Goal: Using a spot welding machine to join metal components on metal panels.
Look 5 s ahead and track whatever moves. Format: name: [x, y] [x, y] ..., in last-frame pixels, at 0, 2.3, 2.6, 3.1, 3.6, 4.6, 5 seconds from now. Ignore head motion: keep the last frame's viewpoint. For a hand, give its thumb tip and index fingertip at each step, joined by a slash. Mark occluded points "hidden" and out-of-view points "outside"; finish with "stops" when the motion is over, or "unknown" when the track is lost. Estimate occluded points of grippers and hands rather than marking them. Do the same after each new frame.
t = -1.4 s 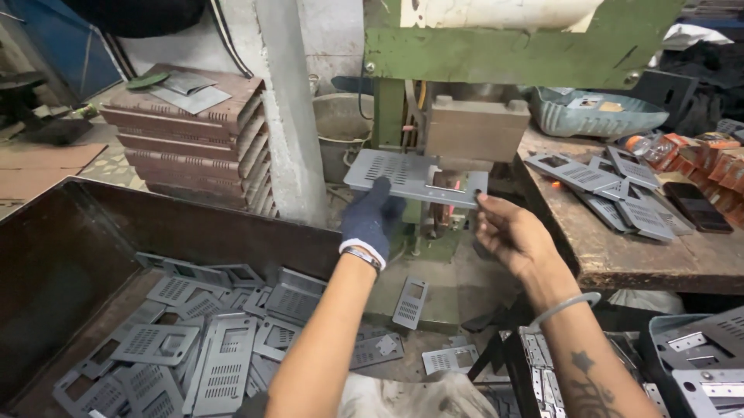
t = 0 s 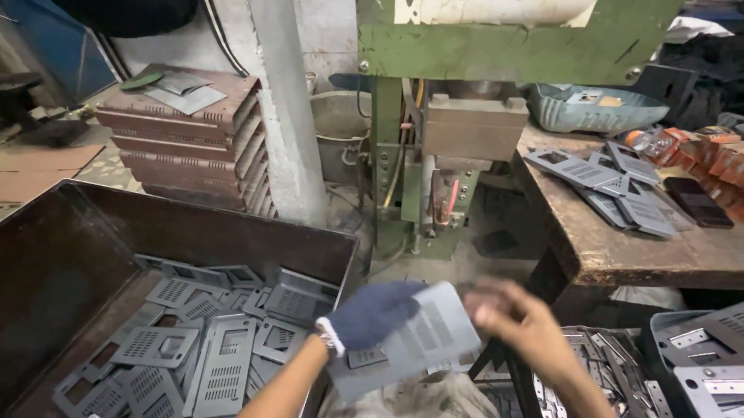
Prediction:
gray slotted metal panel: hidden [266, 267] [326, 268] [412, 283] [445, 293] [445, 295] [436, 258]
small silver metal hinge: hidden hidden hidden hidden [455, 281] [454, 274] [460, 261]
left hand: [416, 305]/[421, 285] [202, 253]/[250, 219] [298, 240]/[324, 234] [432, 301]/[377, 236] [470, 323]/[425, 253] [463, 323]/[427, 254] [453, 299]/[433, 241]
right hand: [484, 311]/[479, 287] [638, 388]/[646, 373] [631, 381]/[638, 367] [559, 336]/[570, 322] [471, 288]/[473, 270] [479, 282]/[466, 275] [486, 274]/[477, 273]

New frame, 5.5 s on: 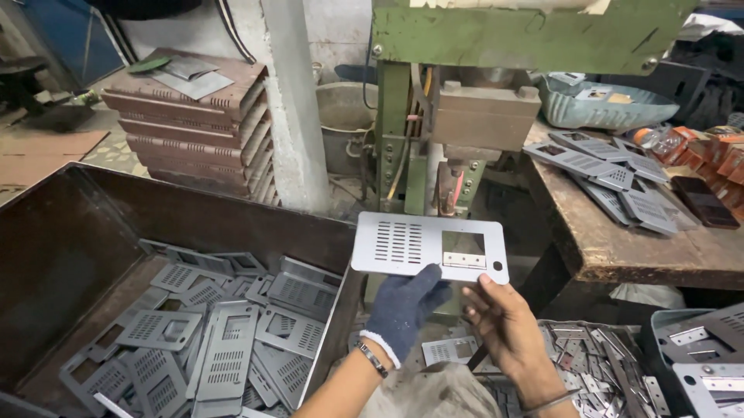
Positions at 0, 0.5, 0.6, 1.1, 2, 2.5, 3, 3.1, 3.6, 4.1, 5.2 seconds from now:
gray slotted metal panel: [430, 247] [423, 240] [422, 236] [422, 231] [423, 173] [420, 180] [425, 178] [430, 178] [433, 179] [419, 173] [404, 223]
small silver metal hinge: [464, 260] [458, 258] [456, 256] [457, 248] [453, 182] [458, 193] [458, 186] [463, 186] [468, 190] [449, 184] [415, 259]
left hand: [432, 269]/[436, 263] [421, 266]/[426, 260] [420, 263]/[425, 258] [420, 255]/[424, 254] [423, 181]/[417, 177] [424, 189]/[422, 188] [389, 185]/[386, 186] [394, 184]/[389, 185] [397, 186]/[394, 186] [381, 180]/[381, 181] [356, 218]/[365, 210]
right hand: [491, 278]/[482, 274] [498, 278]/[495, 270] [496, 276]/[494, 268] [496, 267]/[492, 259] [493, 191]/[489, 191] [493, 195]/[489, 195] [498, 195]/[495, 196] [502, 196]/[499, 197] [504, 194]/[500, 197] [488, 191]/[484, 192] [531, 238]/[512, 241]

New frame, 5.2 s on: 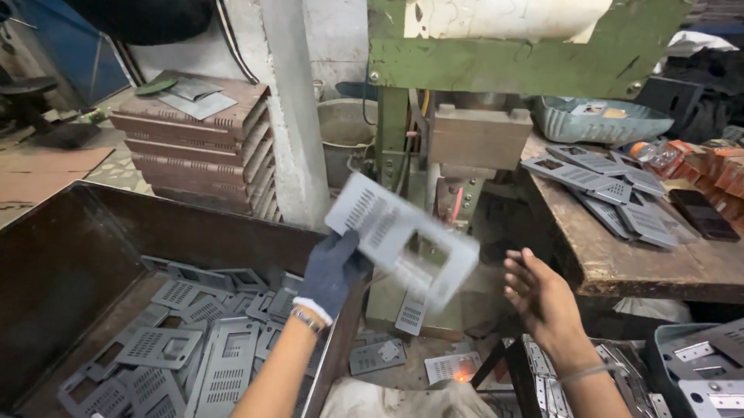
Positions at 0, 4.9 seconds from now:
left hand: [354, 235]/[364, 228] [306, 263]/[305, 265]

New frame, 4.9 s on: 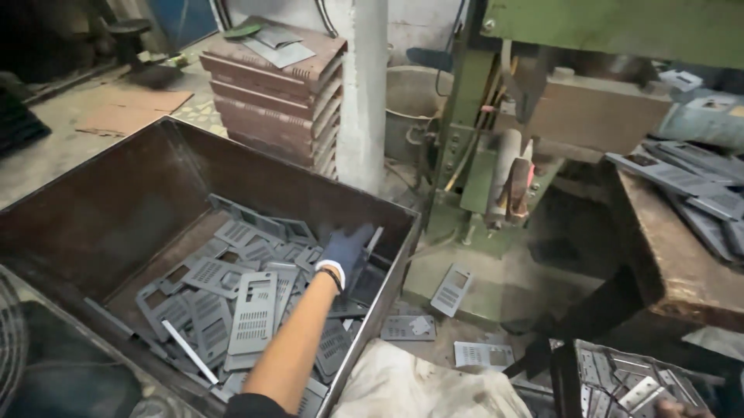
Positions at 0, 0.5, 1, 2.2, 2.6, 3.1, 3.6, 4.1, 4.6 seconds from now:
gray slotted metal panel: [367, 258] [393, 263] [359, 189] [492, 222] [486, 220] [495, 219] [503, 217] [505, 208] [511, 205]
small silver metal hinge: hidden hidden hidden [505, 262] [504, 254] [511, 246] [520, 249] [526, 239] [531, 234]
left hand: [365, 225]/[363, 227] [391, 281]/[386, 271] [349, 203]/[347, 194] [478, 236]/[481, 219] [473, 228]/[472, 208] [472, 226]/[471, 205] [492, 239]/[489, 221] [492, 227]/[494, 217] [491, 221]/[498, 216]

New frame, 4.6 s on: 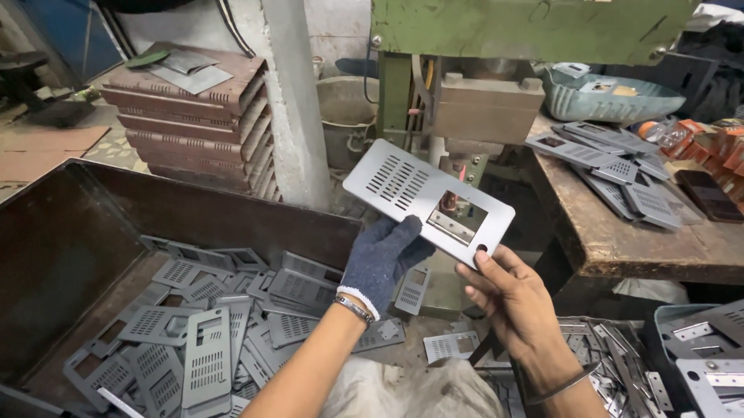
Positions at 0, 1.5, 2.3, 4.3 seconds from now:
gray slotted metal panel: [429, 203] [440, 170] [452, 174] [395, 280]
small silver metal hinge: [451, 228] [467, 189] [472, 192] [364, 299]
left hand: [412, 222]/[419, 215] [427, 171]/[432, 174] [418, 167]/[419, 169] [375, 256]/[381, 244]
right hand: [485, 256]/[474, 247] [494, 194]/[492, 198] [504, 201]/[503, 204] [519, 252]/[501, 253]

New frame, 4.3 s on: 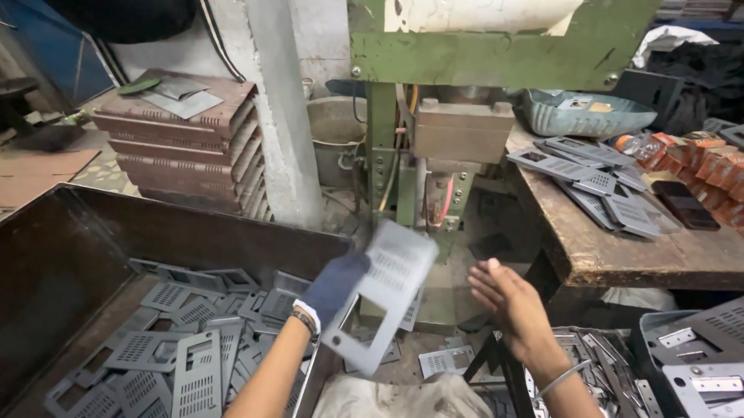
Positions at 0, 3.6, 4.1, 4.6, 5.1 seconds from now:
gray slotted metal panel: [380, 296] hidden [622, 183] stops
gray slotted metal panel: hidden [248, 258] [419, 313] [417, 314] [429, 274]
small silver metal hinge: hidden hidden [433, 274] [442, 285] [461, 280]
left hand: [360, 272]/[367, 260] [224, 267]/[235, 252] [412, 268]/[414, 259] [414, 275]/[420, 266] [438, 309]/[443, 313]
right hand: [498, 265]/[482, 266] [576, 349]/[569, 337] [446, 287]/[441, 272] [461, 301]/[444, 278] [482, 291]/[475, 291]

